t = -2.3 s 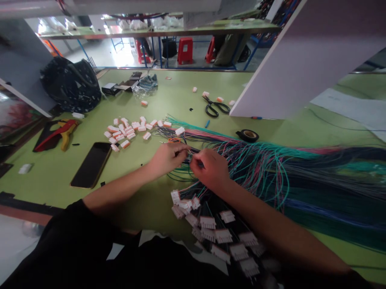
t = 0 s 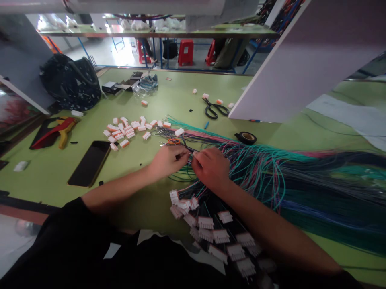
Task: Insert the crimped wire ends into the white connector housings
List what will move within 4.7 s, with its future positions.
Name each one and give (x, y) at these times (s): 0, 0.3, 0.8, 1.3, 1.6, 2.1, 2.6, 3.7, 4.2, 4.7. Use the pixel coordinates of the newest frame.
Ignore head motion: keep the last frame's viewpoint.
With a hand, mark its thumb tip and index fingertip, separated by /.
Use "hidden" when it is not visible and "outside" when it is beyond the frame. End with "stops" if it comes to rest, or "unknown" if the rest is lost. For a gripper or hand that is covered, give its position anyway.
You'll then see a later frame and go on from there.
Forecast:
thin crimped wire: (191, 155) (191, 155) (191, 154) (191, 154) (191, 156) (194, 150) (225, 137) (237, 169) (240, 157) (231, 136)
left hand: (186, 153)/(186, 161) (186, 155)/(188, 164) (187, 155)/(186, 162) (187, 154)/(191, 160) (193, 154)/(189, 157) (184, 143)/(183, 144) (179, 150)/(183, 140) (194, 150)/(195, 154) (189, 153)/(188, 157) (210, 205)/(204, 189)
right hand: (194, 154)/(193, 160) (193, 156)/(192, 157) (190, 158)/(191, 161) (193, 155)/(192, 159) (193, 156)/(192, 162) (198, 146)/(199, 151) (221, 133)/(223, 136) (236, 172)/(236, 175) (244, 151)/(242, 152) (224, 130)/(221, 133)

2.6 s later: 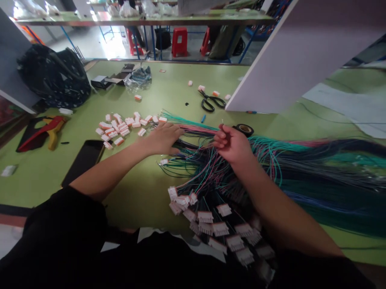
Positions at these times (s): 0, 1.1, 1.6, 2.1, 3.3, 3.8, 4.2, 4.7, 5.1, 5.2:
white connector with attached wires: hidden hidden hidden hidden (176, 167) (173, 157) (175, 162) (177, 168) stops
thin crimped wire: (222, 130) (235, 162) (238, 150) (229, 129) (214, 153) (211, 154) (208, 157) stops
left hand: (176, 146)/(180, 135) (191, 145)/(192, 149) (186, 149)/(185, 152) (209, 200)/(203, 183) (207, 160)/(205, 162) (206, 154)/(203, 156) unknown
right hand: (218, 126)/(220, 129) (234, 166)/(234, 169) (242, 144)/(240, 145) (222, 123)/(218, 127) (222, 157)/(220, 161) (216, 158)/(216, 161) (213, 158)/(213, 162) (213, 160)/(213, 162) stops

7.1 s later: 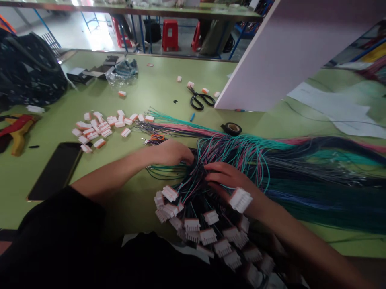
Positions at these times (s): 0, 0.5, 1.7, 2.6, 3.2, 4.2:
white connector with attached wires: (240, 200) (253, 187) (188, 207) stops
right hand: (210, 181)/(204, 181) (212, 173)/(208, 174) (176, 170)/(174, 175) (160, 167)/(155, 166) (154, 156)/(151, 152) (158, 161)/(157, 168)

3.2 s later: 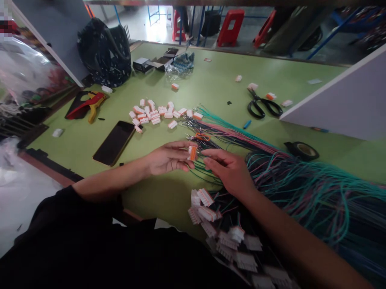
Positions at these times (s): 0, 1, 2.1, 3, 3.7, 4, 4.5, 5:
white and orange connector housing: (192, 153) (191, 154) (185, 160) (183, 163) (191, 161) (192, 160) (193, 160) (195, 164)
green crimped wire: (203, 162) (200, 166) (199, 168) (198, 171) (205, 171) hidden hidden hidden
blue crimped wire: hidden hidden (207, 157) (211, 156) (208, 158) (201, 165) (201, 165) (201, 168)
left hand: (192, 155)/(197, 148) (196, 160)/(196, 151) (186, 166)/(188, 161) (184, 170)/(187, 164) (194, 168)/(196, 162) (194, 165)/(195, 157) (197, 166)/(196, 158) (201, 170)/(197, 162)
right hand: (204, 159)/(200, 153) (207, 165)/(204, 172) (211, 160)/(209, 163) (214, 158)/(211, 159) (210, 158)/(209, 161) (206, 165)/(204, 170) (206, 167)/(206, 172) (201, 169)/(201, 174)

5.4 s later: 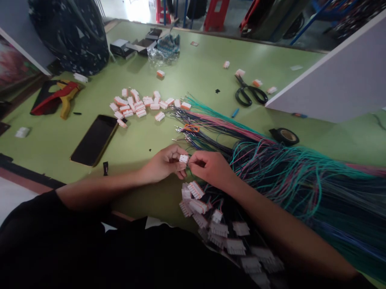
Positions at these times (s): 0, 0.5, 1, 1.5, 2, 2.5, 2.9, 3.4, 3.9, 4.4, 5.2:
white and orange connector housing: (184, 159) (185, 178) (185, 169) (184, 165) (181, 158) (180, 157) (183, 159) (184, 154) stops
dark crimped wire: hidden (190, 145) (204, 139) (204, 141) (198, 144) (198, 157) (197, 157) (208, 146) (194, 156) stops
left hand: (191, 166)/(185, 158) (186, 185)/(188, 181) (188, 176)/(186, 170) (188, 164)/(190, 159) (189, 144)/(189, 155) (188, 141)/(189, 155) (194, 145)/(192, 158) (191, 158)/(193, 155) (190, 156)/(192, 153) (190, 157)/(190, 153) (192, 158)/(189, 150)
right hand: (192, 165)/(193, 170) (192, 147)/(190, 152) (202, 139)/(205, 141) (203, 141)/(203, 141) (201, 145)/(197, 146) (203, 158)/(199, 161) (203, 157)/(203, 163) (208, 145)/(205, 141) (198, 156)/(197, 159) (200, 158)/(200, 163) (198, 158)/(196, 164)

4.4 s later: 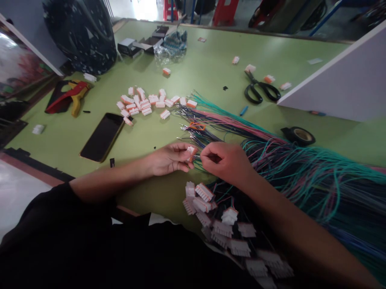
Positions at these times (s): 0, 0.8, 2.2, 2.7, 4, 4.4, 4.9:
white and orange connector housing: (191, 151) (190, 150) (192, 157) (193, 161) (191, 155) stops
black crimped wire: hidden hidden (223, 139) (201, 153) (233, 128) (245, 129) (201, 158)
left hand: (195, 155)/(195, 151) (196, 157)/(194, 149) (198, 164)/(196, 158) (198, 166)/(202, 153) (197, 160)/(194, 153) stops
right hand: (205, 157)/(205, 161) (202, 157)/(201, 163) (224, 138)/(225, 142) (205, 153)/(198, 156) (233, 130)/(227, 130) (243, 126)/(235, 128) (207, 158)/(205, 163)

